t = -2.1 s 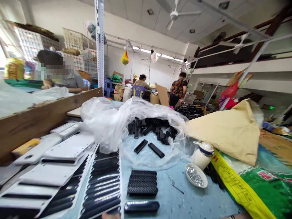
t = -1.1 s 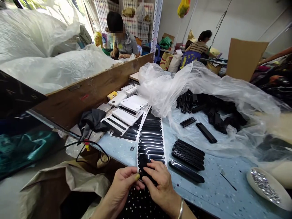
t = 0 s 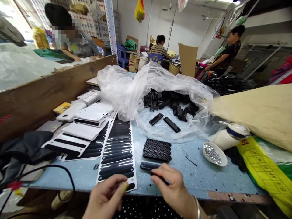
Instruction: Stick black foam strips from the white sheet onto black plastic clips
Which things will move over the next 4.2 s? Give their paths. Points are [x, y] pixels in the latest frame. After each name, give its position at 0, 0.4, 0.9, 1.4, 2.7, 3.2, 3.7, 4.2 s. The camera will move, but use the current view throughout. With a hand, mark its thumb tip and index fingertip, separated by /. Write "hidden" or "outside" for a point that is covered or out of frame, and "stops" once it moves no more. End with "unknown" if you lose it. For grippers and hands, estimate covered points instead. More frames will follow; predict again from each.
black clip with smooth foam cover: [151, 166] [151, 166] [151, 166] [158, 171] [157, 176] stops
black foam strip: [157, 175] [159, 167] [170, 158] [169, 156] [155, 159] stops
left hand: [127, 182]/[126, 183] [149, 158]/[146, 171] [143, 162]/[142, 154] [145, 168]/[146, 159] [144, 160]/[146, 158] stops
right hand: [153, 176]/[149, 174] [166, 175]/[163, 168] [177, 165]/[173, 162] [177, 162]/[173, 159] [166, 161]/[161, 160] [166, 159]/[161, 161] stops

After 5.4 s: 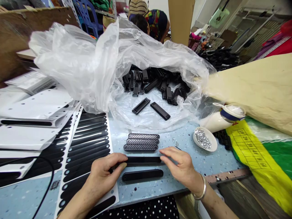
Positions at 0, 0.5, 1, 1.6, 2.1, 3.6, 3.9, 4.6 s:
white sheet of black strips: [89, 153] [89, 153] [89, 153] [89, 153] [89, 153] [89, 153] [89, 153] [90, 168]
black lattice plastic clip: [143, 162] [141, 163] [141, 163] [153, 162] [153, 162] hidden hidden [141, 163]
black foam strip: [143, 160] [141, 162] [141, 162] [153, 160] [153, 160] hidden hidden [141, 161]
left hand: [124, 162]/[128, 161] [81, 210]/[81, 205] [113, 206]/[119, 198] [149, 163]/[157, 162] [150, 162]/[156, 165] unknown
right hand: [161, 156]/[157, 153] outside [184, 161]/[178, 160] [159, 164]/[156, 155] [159, 163]/[155, 162] unknown

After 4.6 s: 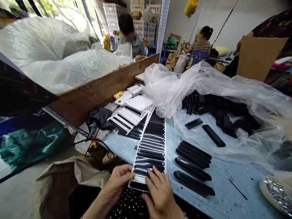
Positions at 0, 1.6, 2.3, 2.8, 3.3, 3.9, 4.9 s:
white sheet of black strips: [152, 148] [155, 140] stops
black foam strip: [145, 179] [197, 176] [213, 168] [206, 163] [205, 166] stops
left hand: [137, 173]/[137, 177] [163, 168]/[158, 162] [182, 150]/[178, 150] [183, 162]/[180, 154] [186, 159]/[185, 161] [184, 152]/[181, 161] [181, 148]/[179, 152]
right hand: [148, 193]/[145, 180] [196, 178]/[194, 169] [226, 181]/[221, 175] [212, 170]/[209, 166] [210, 172]/[207, 167] [209, 171]/[205, 167] [212, 172]/[208, 168]

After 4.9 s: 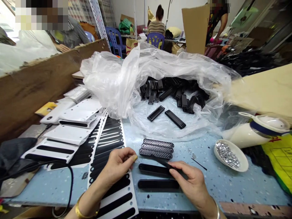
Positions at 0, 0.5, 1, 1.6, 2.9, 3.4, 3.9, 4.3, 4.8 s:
black lattice plastic clip: [155, 154] [155, 154] [155, 154] [155, 158] [153, 161] stops
black foam strip: [166, 164] [167, 155] [168, 153] [168, 152] [153, 159] stops
left hand: [138, 156]/[137, 161] [144, 167]/[144, 161] [140, 173]/[146, 164] [141, 158]/[141, 156] [139, 161]/[143, 159] [139, 160]/[143, 159] [139, 160]/[143, 159] [139, 160]/[143, 159] [138, 161]/[147, 156]
right hand: [172, 169]/[168, 166] [174, 162]/[173, 163] [190, 161]/[189, 159] [174, 157]/[172, 157] [163, 161]/[160, 159] [163, 160]/[159, 161] stops

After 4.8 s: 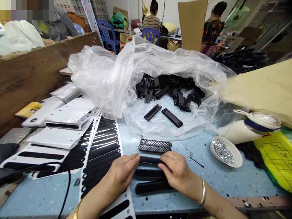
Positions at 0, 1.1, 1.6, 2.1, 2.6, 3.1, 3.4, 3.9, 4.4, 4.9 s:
white sheet of black strips: [103, 158] [103, 158] [103, 158] [100, 174] [78, 203] [74, 203] [67, 209] [100, 155] stops
black foam strip: [150, 159] [154, 159] [155, 160] [154, 163] stops
black foam strip: hidden hidden hidden [95, 213] [95, 213] [97, 213] [102, 195] [168, 153] [151, 165] [167, 148]
left hand: [135, 163]/[144, 158] [138, 162]/[142, 156] [141, 163]/[148, 158] outside outside outside outside [86, 215]/[85, 214] [140, 158]/[137, 167] [137, 148]/[135, 144]
right hand: [161, 162]/[158, 164] [178, 160]/[175, 159] [172, 157]/[170, 164] outside/[99, 213] outside outside [93, 192]/[92, 202] [158, 158]/[156, 156] [160, 171]/[156, 166] [173, 154]/[170, 153]

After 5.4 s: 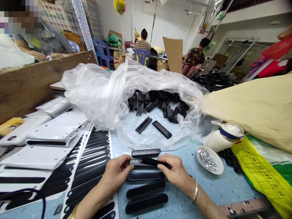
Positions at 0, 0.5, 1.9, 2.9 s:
black foam strip: [154, 162] [145, 165] stops
right hand: [160, 164]/[156, 163] [154, 166]/[150, 166] [152, 167]/[149, 168] [151, 165]/[148, 163]

